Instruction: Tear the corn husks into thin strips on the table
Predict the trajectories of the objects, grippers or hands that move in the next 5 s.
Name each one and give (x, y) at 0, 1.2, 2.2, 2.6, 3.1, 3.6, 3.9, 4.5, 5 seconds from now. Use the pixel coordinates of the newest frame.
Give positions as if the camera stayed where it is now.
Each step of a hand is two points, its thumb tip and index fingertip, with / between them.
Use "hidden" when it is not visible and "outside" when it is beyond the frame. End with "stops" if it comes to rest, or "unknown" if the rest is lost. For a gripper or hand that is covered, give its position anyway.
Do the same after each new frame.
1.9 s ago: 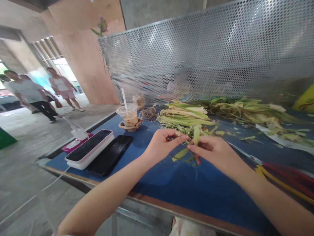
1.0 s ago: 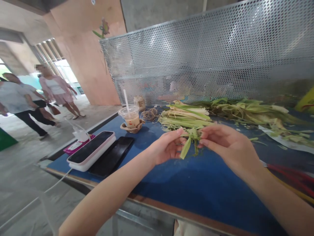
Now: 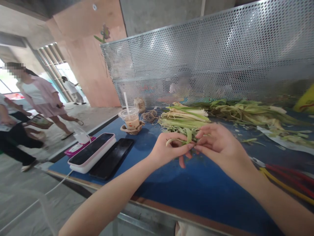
knotted green corn husk strips: (189, 141) (194, 143) (196, 142) (196, 143) (197, 145) (193, 155) (201, 146) (197, 147) (194, 150)
left hand: (197, 148)/(193, 147) (190, 141)/(188, 132) (196, 151)/(180, 123) (199, 156)/(179, 126) (195, 153)/(191, 142) (194, 140)/(184, 135) (179, 127)/(186, 143) (190, 152)/(188, 150) (193, 157)/(200, 159)
right hand: (197, 145)/(203, 132) (191, 148)/(195, 152) (194, 144)/(194, 145) (193, 145)/(194, 147) (195, 141)/(190, 145) (189, 154)/(193, 152) (203, 135)/(207, 141) (200, 139)/(202, 142) (198, 140)/(201, 145)

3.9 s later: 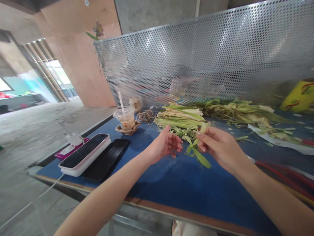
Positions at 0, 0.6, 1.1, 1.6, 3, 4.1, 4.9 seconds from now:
knotted green corn husk strips: (195, 146) (192, 146) (189, 149) (192, 151) (189, 143) (186, 138) (191, 137)
left hand: (174, 126)/(182, 142) (185, 151)/(183, 150) (188, 157)/(195, 157) (191, 152)/(196, 164) (189, 138)/(193, 147) (187, 136)/(191, 134) (192, 144)/(195, 133)
right hand: (197, 134)/(201, 140) (194, 138)/(196, 141) (193, 139)/(195, 144) (191, 140)/(194, 145) (196, 134)/(196, 139) (184, 144)/(181, 141) (189, 140)/(191, 141)

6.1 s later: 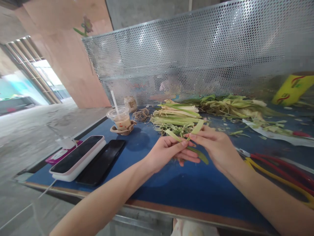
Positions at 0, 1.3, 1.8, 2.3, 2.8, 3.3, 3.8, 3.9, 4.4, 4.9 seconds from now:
knotted green corn husk strips: (188, 140) (181, 133) (181, 135) (180, 137) (183, 140) (186, 138) (184, 140) (185, 140) (184, 146) (192, 152)
left hand: (189, 141)/(193, 147) (183, 138)/(187, 132) (182, 138)/(185, 134) (182, 142)/(181, 140) (189, 150)/(190, 145) (187, 144)/(194, 148) (187, 140)/(189, 147) (186, 139)/(188, 146) (191, 152)/(193, 156) (193, 157)/(195, 168)
right hand: (190, 136)/(187, 136) (190, 137)/(185, 136) (189, 139)/(188, 139) (192, 140)/(183, 132) (186, 144)/(195, 137) (185, 141)/(205, 132) (187, 140)/(194, 126) (193, 135)/(196, 130) (188, 146)/(187, 148) (185, 146)/(181, 141)

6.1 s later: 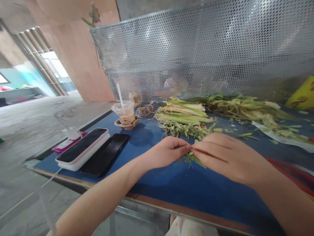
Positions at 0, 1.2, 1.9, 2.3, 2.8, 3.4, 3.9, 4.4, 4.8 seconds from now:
knotted green corn husk strips: (192, 154) (186, 138) (188, 137) (192, 138) (194, 134) (195, 135) (195, 134) (199, 135) (195, 136)
left hand: (193, 148)/(189, 161) (188, 132)/(183, 142) (186, 132)/(184, 140) (191, 137)/(189, 142) (191, 136)/(185, 140) (193, 144)/(184, 133) (193, 140)/(189, 133) (186, 133)/(181, 138) (197, 142)/(191, 140)
right hand: (203, 157)/(196, 158) (192, 155)/(195, 158) (194, 145)/(201, 160) (199, 143)/(208, 157) (200, 144)/(201, 153) (195, 140)/(192, 135) (194, 137)/(192, 137) (199, 133)/(198, 136) (194, 139)/(193, 137)

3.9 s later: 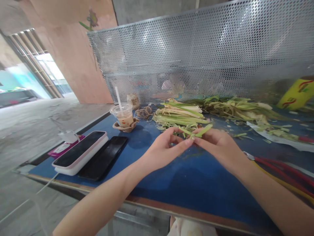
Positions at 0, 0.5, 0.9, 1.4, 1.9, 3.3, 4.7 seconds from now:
knotted green corn husk strips: (193, 136) (197, 136) (193, 137) (194, 137) (190, 141) (187, 143) (188, 141)
left hand: (191, 142)/(186, 134) (184, 135)/(179, 140) (195, 144)/(189, 141) (193, 149)/(188, 142) (197, 145)/(191, 139) (190, 141)/(188, 145) (182, 134)/(181, 136)
right hand: (192, 139)/(190, 138) (196, 135)/(196, 137) (192, 140)/(191, 139) (197, 134)/(195, 133) (192, 139)/(194, 141) (198, 154)/(207, 163) (188, 143)/(189, 144)

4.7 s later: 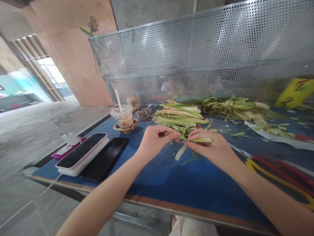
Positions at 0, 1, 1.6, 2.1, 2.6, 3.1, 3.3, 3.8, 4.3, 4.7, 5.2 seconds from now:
knotted green corn husk strips: (186, 141) (186, 139) (187, 142) (188, 148) (185, 141) (186, 144) (186, 141) (189, 142) (188, 144) (189, 139) (187, 136)
left hand: (180, 134)/(179, 136) (187, 150)/(188, 139) (190, 140)/(188, 147) (194, 151)/(191, 152) (189, 148)/(184, 145) (190, 148)/(187, 147) (184, 137)/(187, 140) (187, 140)/(191, 135) (185, 140)/(188, 139) (191, 151)/(187, 132) (194, 145)/(192, 131)
right hand: (186, 143)/(187, 144) (191, 138)/(188, 137) (190, 141)/(194, 141) (190, 138)/(200, 145) (189, 149)/(193, 153) (194, 151)/(204, 158) (194, 146)/(197, 150) (187, 140)/(185, 143) (188, 146)/(189, 149) (188, 139)/(191, 141) (191, 137)/(192, 126)

